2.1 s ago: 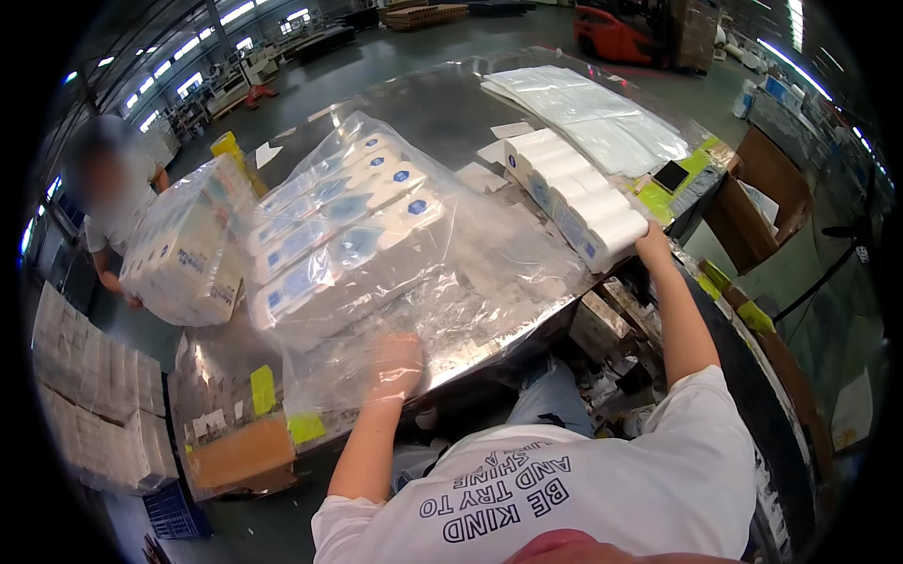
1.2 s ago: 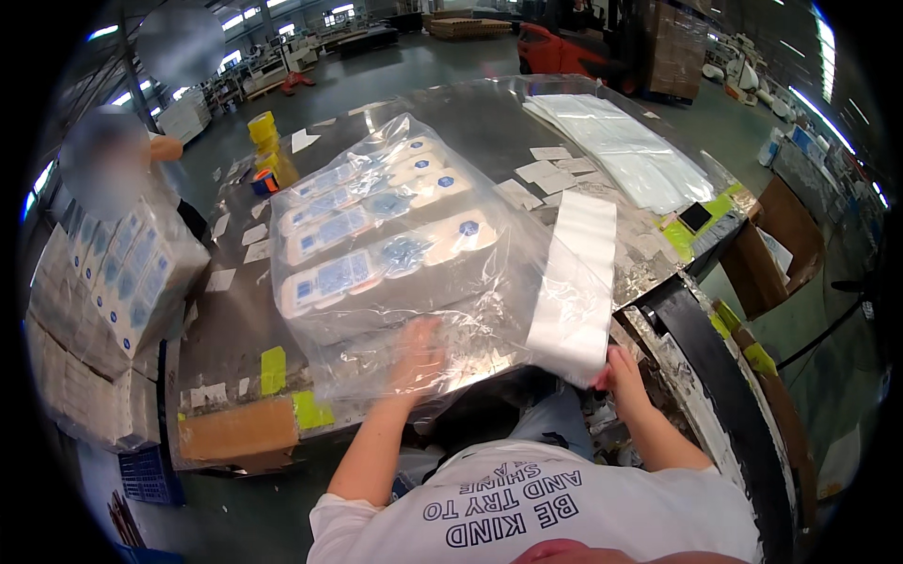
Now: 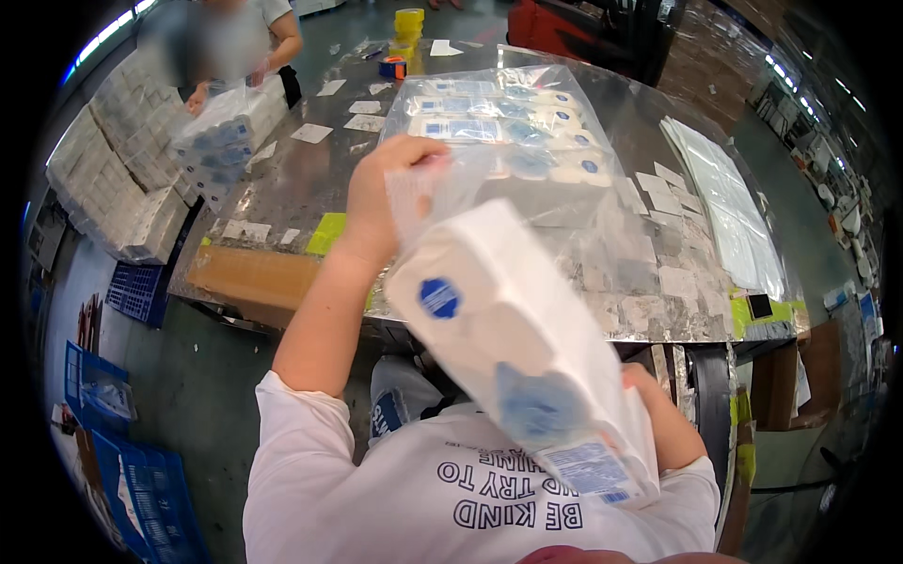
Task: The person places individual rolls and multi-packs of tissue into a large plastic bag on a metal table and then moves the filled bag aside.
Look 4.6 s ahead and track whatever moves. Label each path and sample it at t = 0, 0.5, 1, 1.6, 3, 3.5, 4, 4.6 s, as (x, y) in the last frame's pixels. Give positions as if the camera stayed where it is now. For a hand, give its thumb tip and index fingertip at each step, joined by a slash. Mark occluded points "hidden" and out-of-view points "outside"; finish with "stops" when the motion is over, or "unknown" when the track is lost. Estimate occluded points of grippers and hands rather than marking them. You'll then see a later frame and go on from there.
large clear plastic bag of tissue packs: (508, 155) (489, 163) (513, 172) (510, 171) stops
white and blue tissue roll pack: (522, 352) (611, 307) (532, 222) (506, 217) (494, 207) stops
left hand: (443, 169)/(450, 150) (421, 237)/(424, 230) (465, 289)/(474, 280) (459, 263)/(456, 264) (446, 259)/(437, 261) stops
right hand: (642, 318)/(605, 303) (625, 343)/(585, 328) (518, 257)/(515, 250) (582, 253)/(613, 246) (579, 292)/(587, 275) stops

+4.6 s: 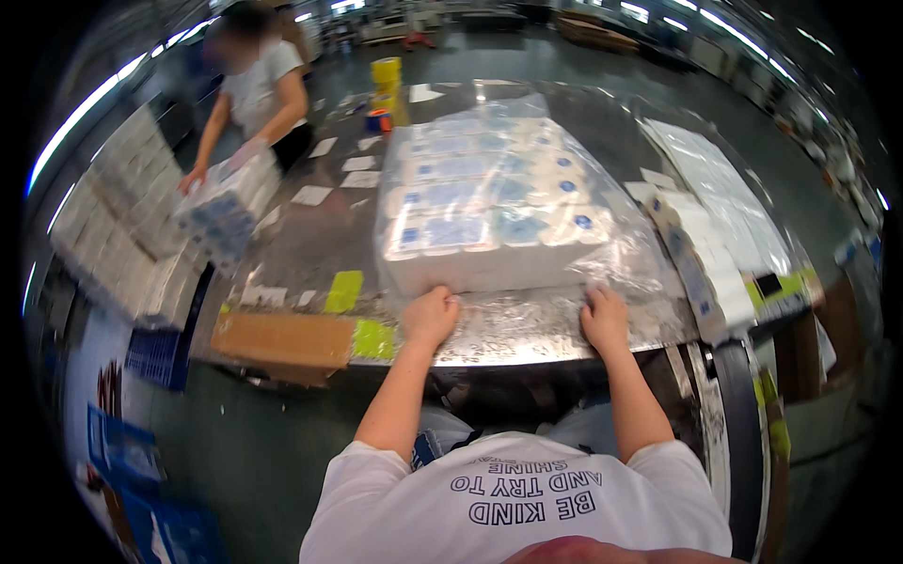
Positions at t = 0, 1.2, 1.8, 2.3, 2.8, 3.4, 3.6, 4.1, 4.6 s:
white and blue tissue roll pack: (701, 264) (689, 259) (615, 356) (648, 314) (105, 414) (129, 526) (129, 526) hidden hidden
left hand: (454, 299)/(446, 301) (448, 302)/(441, 302) (549, 370)/(554, 370) (580, 410)/(587, 332) (99, 484)/(90, 446) (262, 316)/(232, 306) (389, 260)/(348, 219) (469, 287)/(458, 247) unknown
right hand: (588, 307)/(591, 291) (709, 319)/(722, 310) (645, 415)/(634, 402) (674, 387)/(676, 352) (497, 406)/(472, 350) (527, 347)/(511, 329) (571, 280)/(569, 260) (577, 289)/(578, 281) (575, 290)/(574, 285)

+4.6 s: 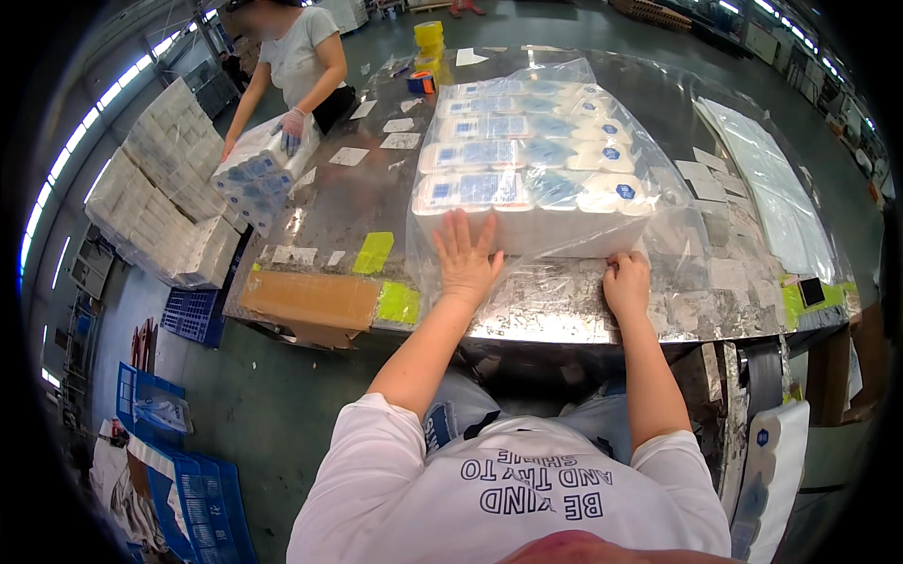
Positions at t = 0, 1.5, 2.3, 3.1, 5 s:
large clear plastic bag of tissue packs: (543, 176) (545, 176) (542, 186) (535, 168) (523, 153)
white and blue tissue roll pack: (769, 479) (769, 479) (715, 280) (658, 332) (498, 91)
right hand: (614, 268)/(614, 263) (716, 273)/(716, 263) (703, 319)/(694, 327) (715, 375)/(677, 341) (584, 269)/(575, 232)

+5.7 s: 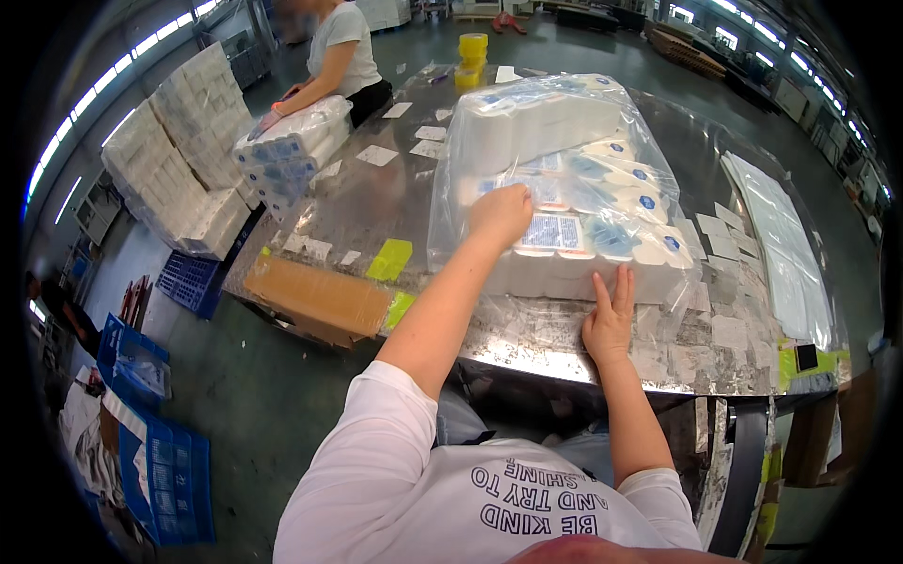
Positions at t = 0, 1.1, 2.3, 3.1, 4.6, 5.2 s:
white and blue tissue roll pack: hidden hidden (749, 519) (749, 519) (659, 366) (684, 349)
left hand: (526, 200)/(524, 201) (524, 202)/(519, 188) (523, 201)/(520, 198) (519, 198)/(516, 197) (523, 202)/(522, 200) (542, 170)/(547, 176)
right hand: (603, 312)/(597, 275) (600, 312)/(595, 283) (598, 310)/(591, 276) (607, 322)/(600, 293) (652, 421)/(644, 395) (691, 447)/(677, 404)

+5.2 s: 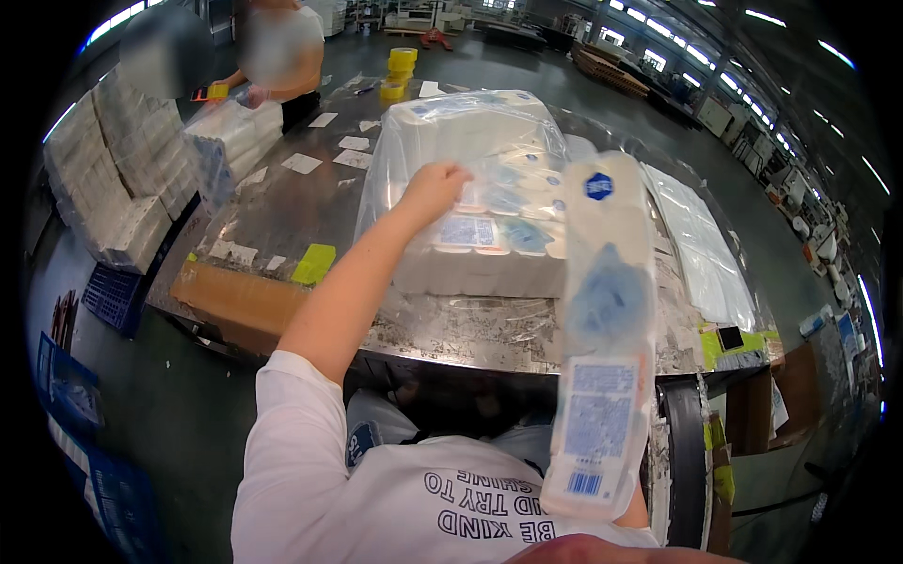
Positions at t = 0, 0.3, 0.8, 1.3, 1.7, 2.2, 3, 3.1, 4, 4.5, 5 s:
large clear plastic bag of tissue packs: (473, 190) (509, 183) (468, 190) (441, 179) (466, 178) (488, 179) (488, 201) (490, 199) (492, 201) stops
white and blue tissue roll pack: (604, 331) (489, 322) (477, 157) (460, 143) (473, 129) (487, 134) stops
white and blue tissue roll pack: hidden hidden hidden hidden hidden hidden (709, 498) (709, 498) (709, 498) (709, 498) (676, 309)
left hand: (464, 174)/(468, 181) (454, 115)/(461, 126) (459, 209)/(466, 200) (514, 281)/(529, 260) (507, 291)/(516, 278) (471, 219)/(466, 219) (427, 204)/(422, 201) (427, 198)/(421, 195) (429, 190)/(424, 191) stops
right hand: (627, 418)/(605, 382) (571, 393)/(545, 365) (473, 283)/(461, 276) (434, 216)/(426, 201) (427, 190)/(435, 165) (433, 194)/(439, 175) (563, 237)/(575, 227) (556, 232)/(574, 220) (572, 229)/(580, 223) (552, 333)/(548, 315) (697, 332)/(712, 332)

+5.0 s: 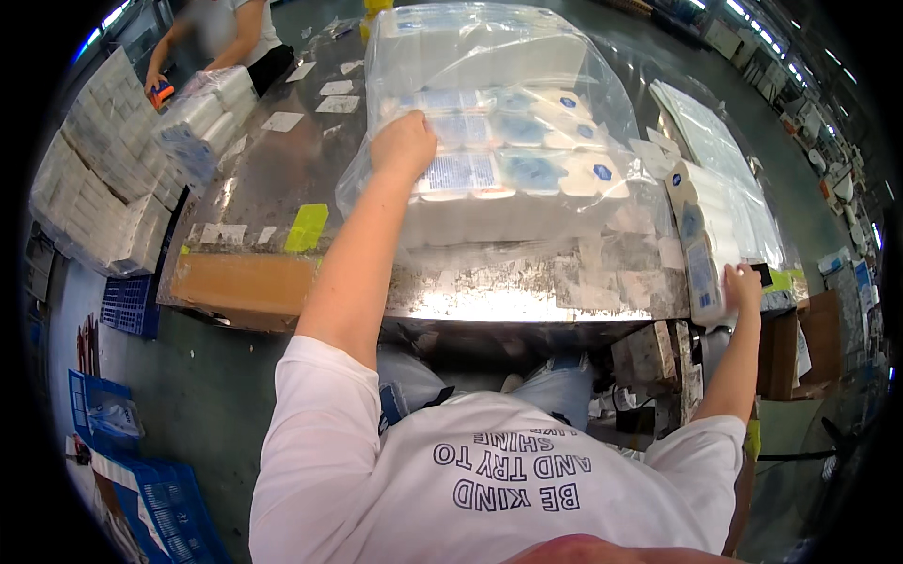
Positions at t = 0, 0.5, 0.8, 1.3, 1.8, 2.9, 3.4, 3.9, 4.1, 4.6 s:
large clear plastic bag of tissue packs: (501, 127) (512, 195) (496, 203) (490, 202) (488, 197) (494, 169) (493, 161) (486, 157) (487, 156) (491, 150)
white and blue tissue roll pack: (705, 240) (689, 236) (663, 258) (625, 282) (622, 279) (607, 294) stops
left hand: (424, 126)/(419, 125) (416, 125)/(408, 120) (413, 122)/(403, 112) (413, 121)/(401, 112) (423, 144)/(418, 129) (409, 204)/(404, 155) (393, 219)/(364, 159) (401, 211)/(388, 193) stops
right hand: (728, 267)/(742, 267) (694, 257)/(703, 265) (676, 281)/(679, 282) (641, 338)/(626, 327) (639, 329)/(625, 314) (580, 382)/(605, 346) (568, 391)/(595, 351) (570, 390)/(595, 354) stops

